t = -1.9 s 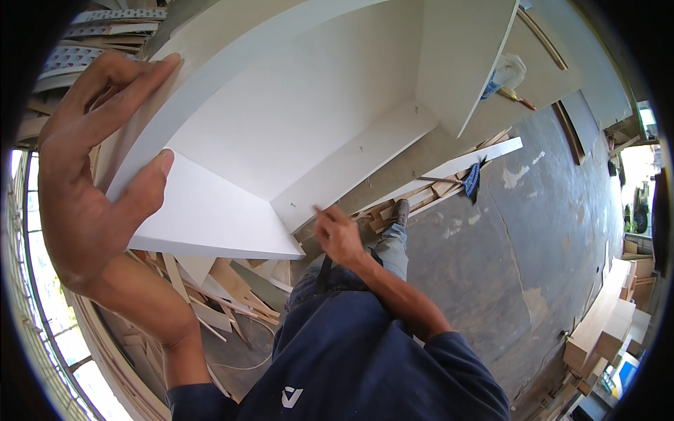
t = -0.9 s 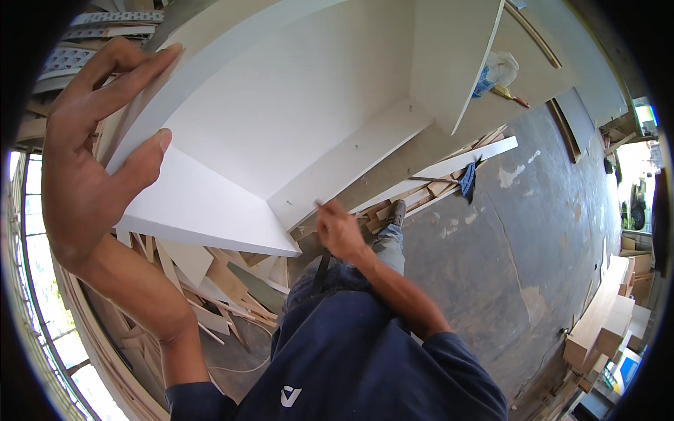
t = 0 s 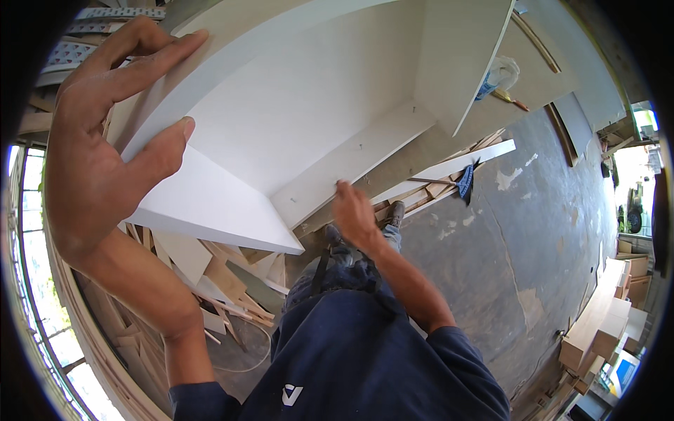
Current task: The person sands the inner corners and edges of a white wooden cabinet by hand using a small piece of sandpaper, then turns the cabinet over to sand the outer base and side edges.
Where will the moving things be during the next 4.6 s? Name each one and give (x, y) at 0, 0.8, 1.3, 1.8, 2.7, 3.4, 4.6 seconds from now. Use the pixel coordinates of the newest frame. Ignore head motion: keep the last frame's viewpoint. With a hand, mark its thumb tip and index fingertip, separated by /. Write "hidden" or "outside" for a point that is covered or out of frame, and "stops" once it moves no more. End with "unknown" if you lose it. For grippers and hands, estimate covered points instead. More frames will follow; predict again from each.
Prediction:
white wooden cabinet: (300, 111) (312, 108) (299, 112) (290, 115) (276, 122) (282, 119) (295, 111)
small flat gray scraper strip: (340, 184) (291, 217) (393, 158) (373, 159) (333, 192) (307, 216) (297, 227)
right hand: (338, 200)/(339, 188) (301, 229)/(303, 225) (393, 165)/(390, 162) (376, 165)/(375, 156) (330, 205)/(327, 195) (313, 223)/(311, 212) (304, 232)/(302, 223)

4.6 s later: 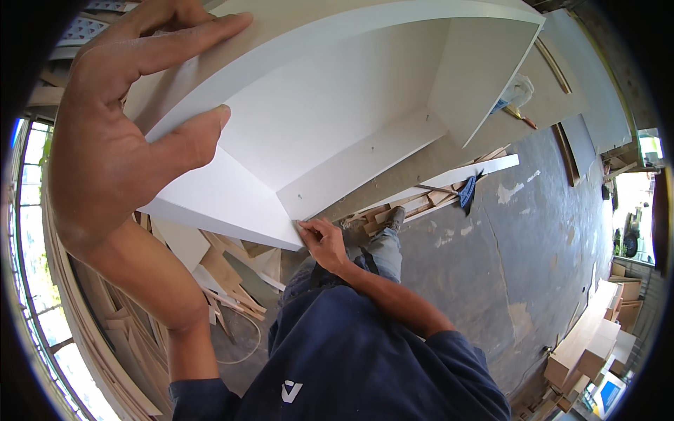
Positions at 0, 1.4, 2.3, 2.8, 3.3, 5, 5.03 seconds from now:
white wooden cabinet: (324, 111) (364, 125) (360, 121) (336, 100) (294, 101) (300, 106) (302, 105)
small flat gray scraper strip: (298, 224) (345, 218) (334, 224) (326, 228) (310, 200) (329, 205) (326, 209)
left hand: (174, 129)/(243, 28) (229, 208)/(305, 87) (200, 142)/(249, 39) (201, 82)/(227, 6) (186, 41)/outside (188, 35)/outside (190, 37)/outside
right hand: (305, 230)/(303, 220) (335, 248)/(334, 240) (333, 256)/(327, 246) (337, 240)/(337, 236) (316, 215)/(310, 207) (329, 220)/(335, 216) (327, 222)/(332, 218)

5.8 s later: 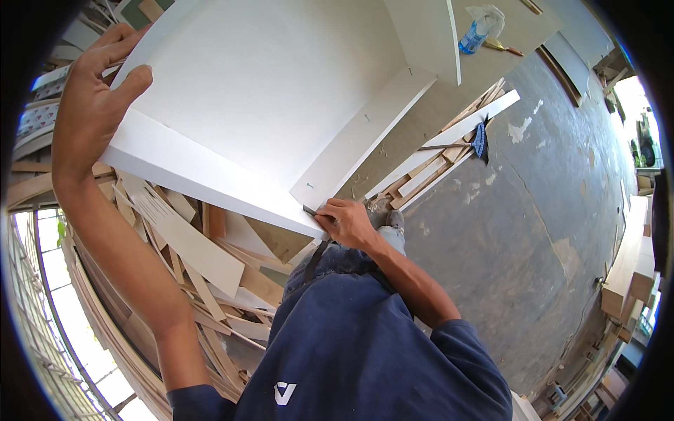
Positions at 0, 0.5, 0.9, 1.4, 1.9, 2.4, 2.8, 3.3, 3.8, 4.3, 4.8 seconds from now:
small flat gray scraper strip: (311, 212) (318, 197) (319, 196) (333, 176) (384, 131) (360, 160) (340, 184) (317, 213) (360, 158) (342, 174) (331, 195)
left hand: (143, 71)/(153, 39) (144, 70)/(153, 38) (146, 69)/(157, 31) (145, 70)/(157, 28) (146, 70)/(158, 30) (142, 70)/(150, 28) (149, 73)/(162, 30) (157, 71)/(165, 28) (155, 70)/(161, 24) stops
right hand: (321, 219)/(319, 215) (327, 207)/(330, 207) (327, 203)/(330, 204) (332, 189)/(337, 190) (382, 139)/(384, 138) (343, 184)/(348, 183) (339, 190)/(340, 186) (330, 206)/(329, 203) (359, 169)/(360, 167) (341, 191)/(341, 187) (334, 209)/(333, 207)

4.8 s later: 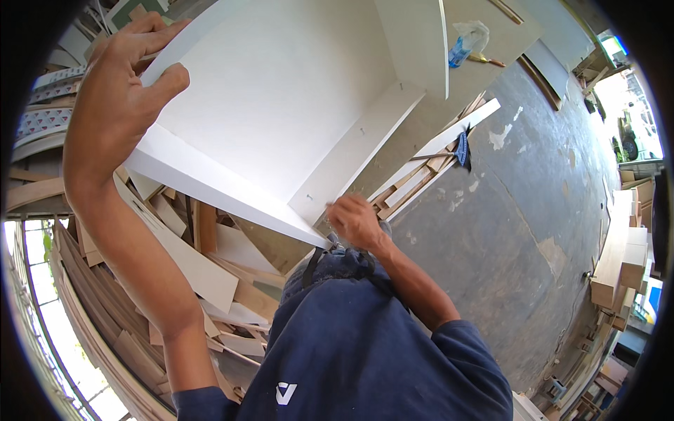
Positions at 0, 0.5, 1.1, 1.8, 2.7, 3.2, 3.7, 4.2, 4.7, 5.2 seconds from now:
white wooden cabinet: (286, 105) (286, 106) (290, 104) (295, 105) (297, 98) (296, 89) (307, 80) (334, 60) stops
small flat gray scraper strip: (329, 206) (316, 226) (316, 203) hidden hidden hidden hidden (424, 142) (453, 84) (456, 88)
left hand: (174, 72)/(178, 28) (175, 72)/(180, 28) (179, 74)/(189, 30) (174, 74)/(188, 27) (185, 70)/(194, 19) (175, 83)/(187, 28) (148, 109)/(174, 44) (153, 135)/(170, 58) (154, 126)/(169, 55) (158, 121)/(176, 50)
right hand: (331, 220)/(331, 218) (327, 216)/(328, 214) (327, 213)/(330, 213) (353, 178)/(353, 173) (355, 175)/(354, 174) (359, 177)/(357, 176) (359, 173)/(359, 170) (414, 150)/(414, 147) (442, 110)/(444, 105) (349, 229)/(329, 200)

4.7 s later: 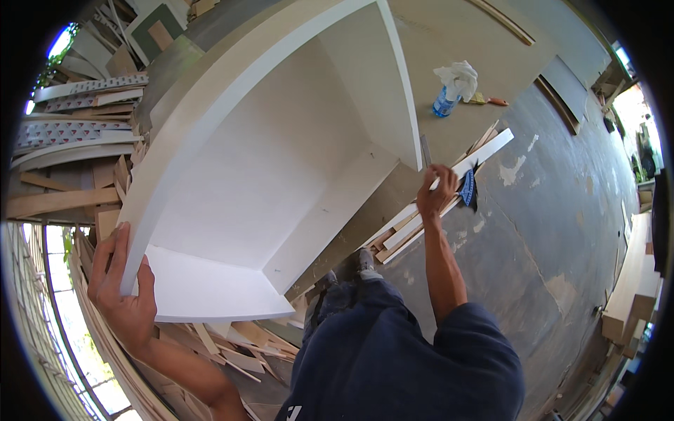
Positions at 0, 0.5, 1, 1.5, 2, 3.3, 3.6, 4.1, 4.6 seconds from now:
white wooden cabinet: (265, 174) (265, 180) (252, 193) (238, 211) (244, 207) (294, 192) (322, 193) (323, 175) (276, 186)
left hand: (134, 260)/(125, 218) (134, 261)/(127, 220) (141, 264)/(132, 221) (152, 269)/(138, 226) (173, 271)/(150, 218) (268, 331)/(245, 220) (280, 344)/(270, 237) (197, 392)/(156, 325) (152, 355)/(127, 320)
right hand: (425, 171)/(427, 165) (321, 288)/(303, 264) (304, 300)/(284, 288) (295, 262)/(292, 252) (284, 300)/(276, 282) (351, 275)/(351, 256) (324, 212)/(322, 196) (466, 155)/(464, 154) (467, 95)/(477, 96)

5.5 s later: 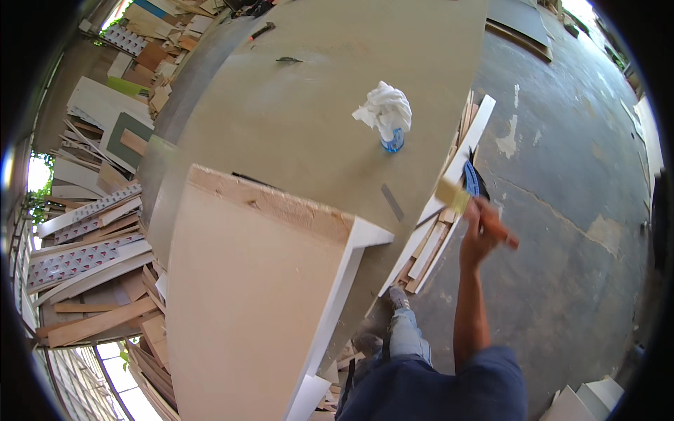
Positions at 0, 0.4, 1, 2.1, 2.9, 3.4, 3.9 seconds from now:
white wooden cabinet: (263, 295) (264, 289) (274, 309) (267, 326) (257, 336) (264, 343) (265, 350)
paintbrush with orange handle: (474, 212) (346, 258) (362, 259) hidden (339, 328) hidden hidden
left hand: outside outside/(186, 420) outside/(191, 413) stops
right hand: (468, 205)/(471, 199) (346, 257)/(340, 245) (356, 237)/(350, 234) (340, 229)/(335, 227) (341, 292)/(338, 293) (332, 333)/(330, 334) (355, 305)/(350, 305)

